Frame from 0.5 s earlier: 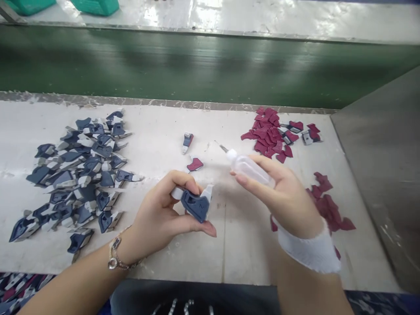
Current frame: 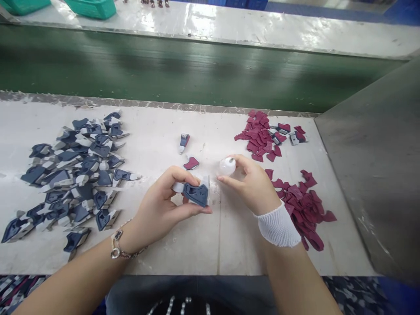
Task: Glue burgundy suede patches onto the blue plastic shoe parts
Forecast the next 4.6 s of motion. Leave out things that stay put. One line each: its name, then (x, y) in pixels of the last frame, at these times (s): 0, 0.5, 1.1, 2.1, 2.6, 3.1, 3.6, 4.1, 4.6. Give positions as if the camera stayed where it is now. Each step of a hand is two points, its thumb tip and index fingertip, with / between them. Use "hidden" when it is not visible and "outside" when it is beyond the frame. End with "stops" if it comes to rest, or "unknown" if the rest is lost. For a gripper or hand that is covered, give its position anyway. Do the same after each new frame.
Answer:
blue plastic shoe part: (195, 193) (202, 193) (207, 197) (205, 190) (206, 192) (207, 192) (208, 192) (206, 199) (208, 204)
burgundy suede patch: hidden hidden (253, 208) (218, 195) (211, 193) (209, 196) (208, 200) (206, 207) (213, 212)
left hand: (206, 206)/(195, 186) (210, 205)/(204, 189) (213, 209)/(206, 196) (206, 201)/(204, 189) (209, 205)/(207, 193) (207, 207)/(205, 194) (206, 209)/(205, 199) (215, 214)/(210, 182) (219, 225)/(221, 190)
right hand: (221, 175)/(225, 161) (268, 216)/(263, 210) (245, 207)/(241, 208) (225, 193)/(231, 196) (217, 185)/(225, 195) (221, 184)/(216, 183) (217, 189)/(209, 190) (213, 196)/(205, 200) (217, 205)/(206, 207)

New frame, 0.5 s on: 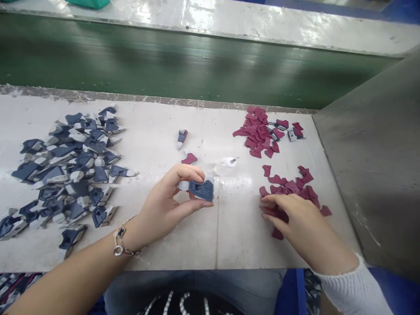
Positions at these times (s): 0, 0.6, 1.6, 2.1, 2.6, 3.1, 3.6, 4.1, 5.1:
blue plastic shoe part: (200, 189) (205, 193) (203, 185) (204, 188) (205, 188) (206, 188) (204, 195) (206, 200) (206, 207)
burgundy suede patch: hidden (251, 203) (216, 191) (209, 188) (207, 191) (206, 195) (204, 203) (211, 208) hidden
left hand: (208, 201)/(202, 185) (211, 204)/(204, 192) (204, 197)/(202, 185) (208, 201)/(205, 188) (205, 202)/(203, 190) (204, 204)/(203, 195) (213, 210)/(208, 178) (217, 220)/(219, 185) (209, 219)/(208, 202)
right hand: (265, 211)/(261, 206) (243, 203)/(238, 204) (223, 188)/(230, 192) (215, 180)/(223, 190) (219, 179)/(214, 178) (215, 185)/(207, 186) (211, 192)/(203, 196) (215, 200)/(204, 202) (227, 215)/(205, 204)

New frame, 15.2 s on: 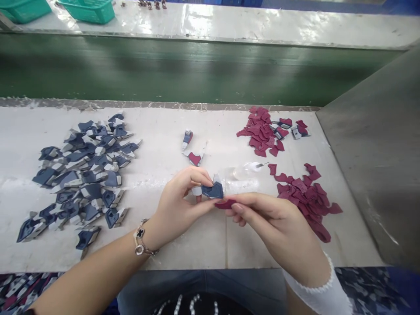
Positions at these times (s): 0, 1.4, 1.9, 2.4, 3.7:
blue plastic shoe part: (210, 190) (216, 188) (219, 199) (218, 195) (175, 162)
burgundy suede patch: (225, 204) (215, 197) (220, 207) (218, 198) (175, 161)
left hand: (219, 197)/(212, 188) (217, 203)/(211, 197) (223, 211)/(215, 204) (222, 206)/(215, 206) (147, 147)/(148, 141)
right hand: (233, 204)/(225, 202) (222, 195)/(211, 178) (222, 204)/(206, 187) (228, 198)/(210, 176) (248, 184)/(259, 169)

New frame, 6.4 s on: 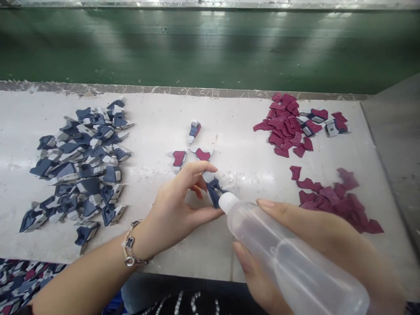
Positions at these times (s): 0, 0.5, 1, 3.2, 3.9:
clear plastic glue bottle: hidden hidden (310, 264) (362, 201) (255, 179)
blue plastic shoe part: (214, 190) (210, 185) (212, 186) (206, 189) (220, 208)
left hand: (224, 207)/(216, 171) (219, 202)/(210, 165) (219, 203)/(213, 165) (221, 199)/(206, 176) (229, 214)/(219, 192)

